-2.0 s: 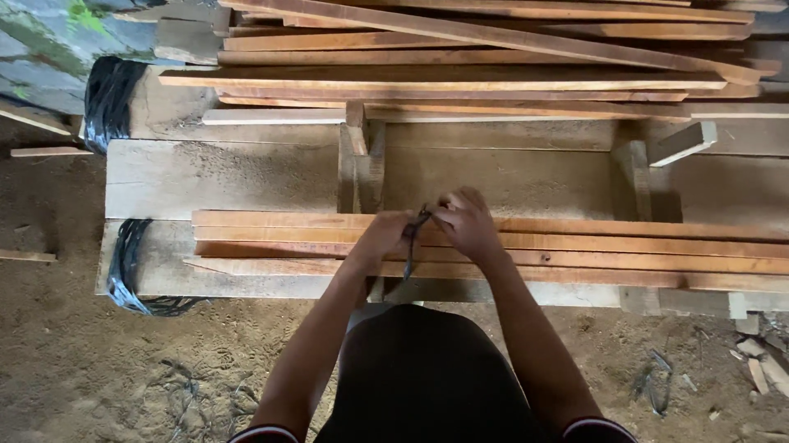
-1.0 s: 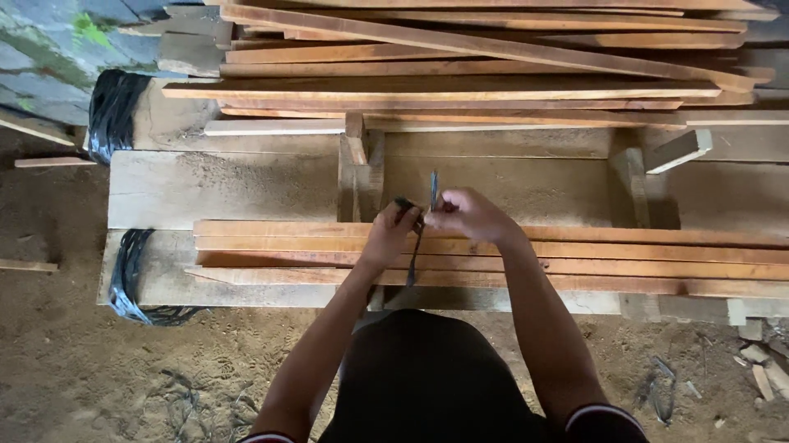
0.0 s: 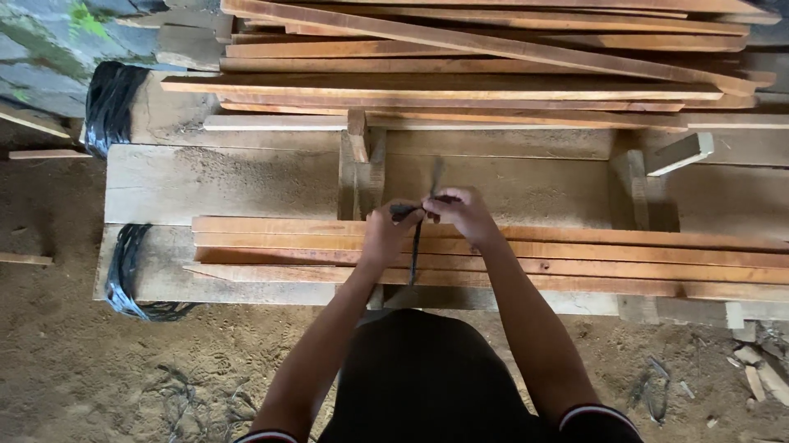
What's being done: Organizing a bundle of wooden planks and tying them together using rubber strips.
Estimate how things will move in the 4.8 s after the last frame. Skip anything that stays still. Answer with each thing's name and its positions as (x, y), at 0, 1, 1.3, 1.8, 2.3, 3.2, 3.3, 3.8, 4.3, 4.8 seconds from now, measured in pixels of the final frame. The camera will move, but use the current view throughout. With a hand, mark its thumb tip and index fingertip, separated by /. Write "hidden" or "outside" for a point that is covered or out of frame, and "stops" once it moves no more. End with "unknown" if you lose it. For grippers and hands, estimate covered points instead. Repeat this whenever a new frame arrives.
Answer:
black rubber strip: (419, 221) (412, 219) (412, 218) (409, 221) (402, 223) (404, 225) (407, 222) (402, 218) (399, 222) (396, 215)
left hand: (421, 210)/(418, 208) (410, 201)/(408, 200) (411, 205)/(407, 199) (415, 209)/(411, 208) (401, 201)/(402, 215) (399, 195)/(398, 213) (396, 197)/(400, 198) (398, 208)/(397, 228) (387, 205)/(396, 229) (394, 207)/(397, 228)
right hand: (423, 206)/(428, 209) (426, 192)/(424, 196) (428, 192)/(429, 194) (420, 212)/(420, 204) (411, 213)/(415, 217) (402, 182)/(399, 203) (409, 183)/(405, 202) (398, 189)/(402, 188) (392, 176)/(416, 176) (389, 172)/(396, 187)

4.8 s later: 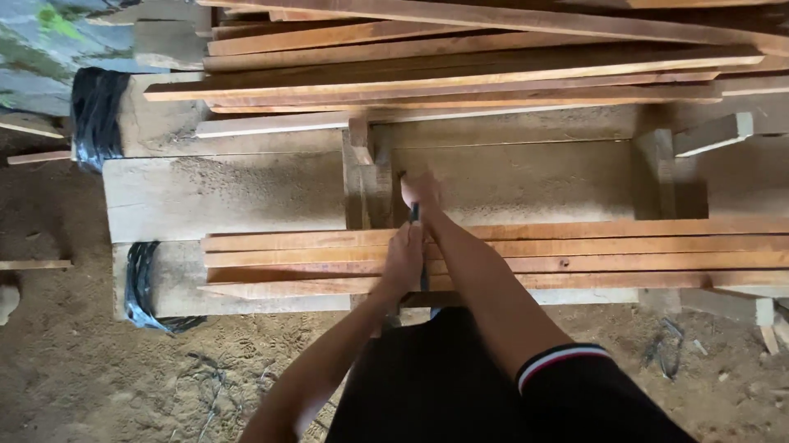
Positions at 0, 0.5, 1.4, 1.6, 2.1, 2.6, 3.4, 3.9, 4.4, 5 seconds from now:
left hand: (417, 223)/(421, 242) (403, 216)/(409, 235) (408, 231)/(415, 248) (411, 224)/(414, 241) (409, 223)/(414, 244) (413, 225)/(419, 241) (422, 235)/(422, 253) (417, 234)/(421, 248) stops
right hand: (404, 172)/(411, 186) (405, 174)/(414, 182) (404, 188)/(407, 195) (403, 183)/(405, 190) (411, 175)/(416, 182) (406, 187)/(409, 196) (415, 169)/(416, 185) (406, 185)/(409, 198) (412, 174)/(414, 187) (409, 188)/(409, 195)

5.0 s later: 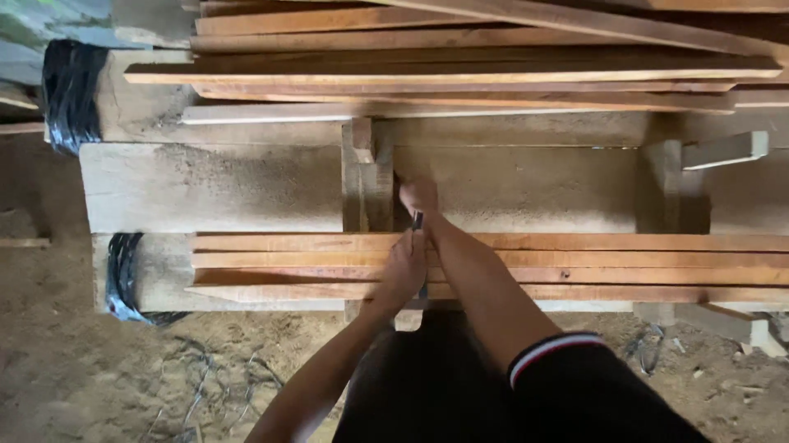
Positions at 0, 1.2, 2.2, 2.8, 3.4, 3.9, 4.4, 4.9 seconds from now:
black rubber strip: (418, 226) (414, 260) (420, 246) (422, 255) stops
left hand: (421, 233)/(420, 243) (396, 199)/(398, 220) (421, 238)/(420, 227) (426, 249)/(419, 243) (430, 243)/(424, 239) (424, 242)/(413, 240) (418, 254)/(401, 247) (416, 246)/(401, 252)
right hand: (412, 188)/(412, 194) (426, 270)/(416, 248) (441, 269)/(434, 242) (409, 218)/(410, 173) (428, 259)/(429, 246) (432, 259)/(423, 244) (425, 258)/(420, 246) (421, 253)/(420, 242)

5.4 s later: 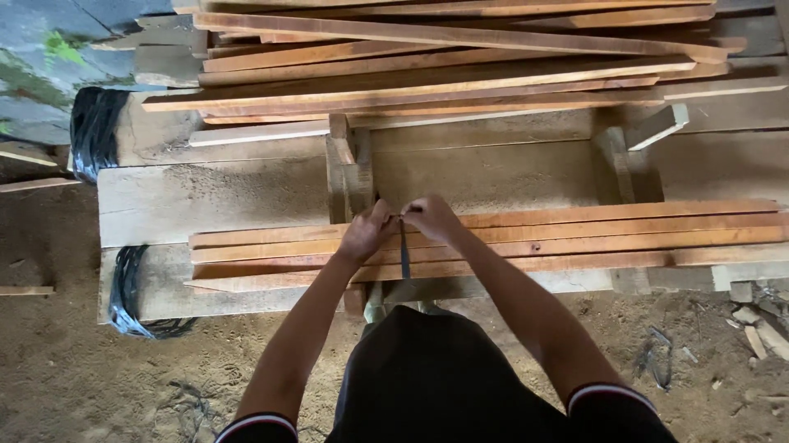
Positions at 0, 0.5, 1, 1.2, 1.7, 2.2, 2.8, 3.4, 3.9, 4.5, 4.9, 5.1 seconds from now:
bundle of wooden planks: (503, 242) (503, 242) (503, 242) (503, 242) (503, 242) (503, 242) (503, 242) (496, 243) (494, 247) (508, 249) (493, 260) (495, 256)
left hand: (397, 221)/(386, 218) (395, 221)/(394, 215) (391, 219)/(393, 215) (397, 219)/(389, 216) (395, 234)/(384, 239) (395, 218)/(399, 220) (406, 222)/(395, 234) (336, 215)/(332, 220) (333, 217)/(328, 226) (273, 247)/(271, 225) (274, 253)/(247, 248) (266, 250)/(253, 248)
right hand: (402, 218)/(406, 221) (404, 221)/(413, 213) (401, 215)/(410, 213) (400, 208)/(406, 207) (392, 189)/(404, 194) (391, 180)/(403, 191) (393, 191)/(398, 196) (419, 196)/(434, 211) (417, 204)/(440, 228) (411, 229)/(430, 203) (376, 234)/(383, 227) (293, 273)/(312, 231)

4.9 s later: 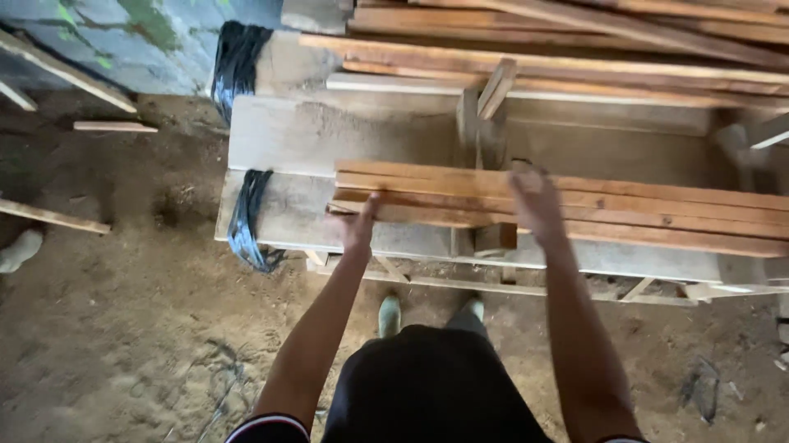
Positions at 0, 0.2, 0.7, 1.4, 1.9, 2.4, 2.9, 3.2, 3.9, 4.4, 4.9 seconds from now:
black rubber strip: hidden hidden hidden hidden hidden hidden hidden (246, 195) (257, 154) (399, 176) (524, 197)
left hand: (381, 194)/(348, 190) (369, 193)/(347, 194) (368, 198)/(350, 194) (372, 199)/(363, 206) (317, 193)/(317, 198) (265, 195)/(250, 189) (253, 186)/(245, 190) (249, 179)/(248, 191) (261, 135)/(264, 142) (376, 143)/(375, 142) (441, 163)/(439, 166)
right hand: (508, 177)/(508, 175) (423, 202)/(439, 169) (399, 232)/(415, 173) (391, 229)/(404, 171) (390, 227)/(401, 170) (396, 230)/(404, 174) (396, 229)/(404, 172) (395, 229)/(404, 173) (393, 221)/(404, 171) (404, 191)/(398, 190) (635, 243)/(630, 237)

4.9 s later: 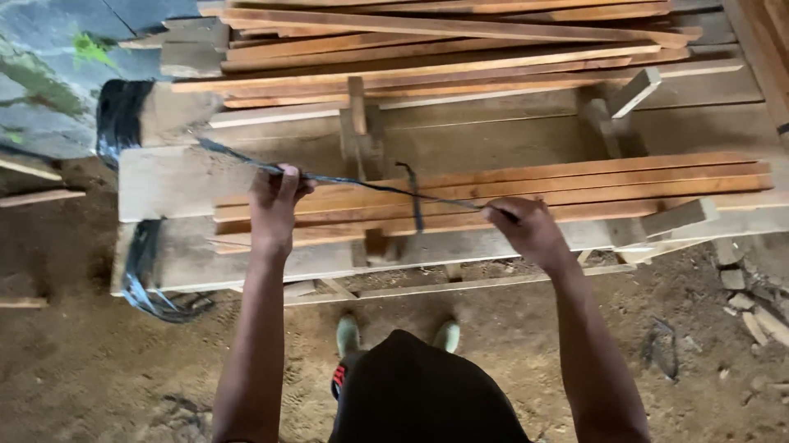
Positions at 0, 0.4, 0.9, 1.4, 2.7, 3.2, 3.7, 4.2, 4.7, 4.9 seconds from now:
black rubber strip: (376, 187) (492, 188) (529, 180) (622, 150) (591, 157) (586, 162) (595, 152) (585, 153) (629, 173) (638, 184)
left hand: (291, 167)/(292, 170) (461, 184)/(456, 182) (476, 163)/(474, 162) (532, 197)/(507, 177) (573, 236)/(570, 178) (563, 263)/(570, 255) (569, 230)/(561, 230) (586, 245)/(598, 226) (603, 265)/(625, 248) (597, 269)/(609, 258)
right hand: (487, 213)/(483, 209) (504, 203)/(505, 167) (566, 190)/(562, 185) (615, 158)/(614, 154) (591, 158)/(582, 154) (582, 160)/(590, 170) (593, 159)/(607, 164) (595, 159)/(585, 150) (640, 182)/(628, 187) (672, 212)/(658, 213)

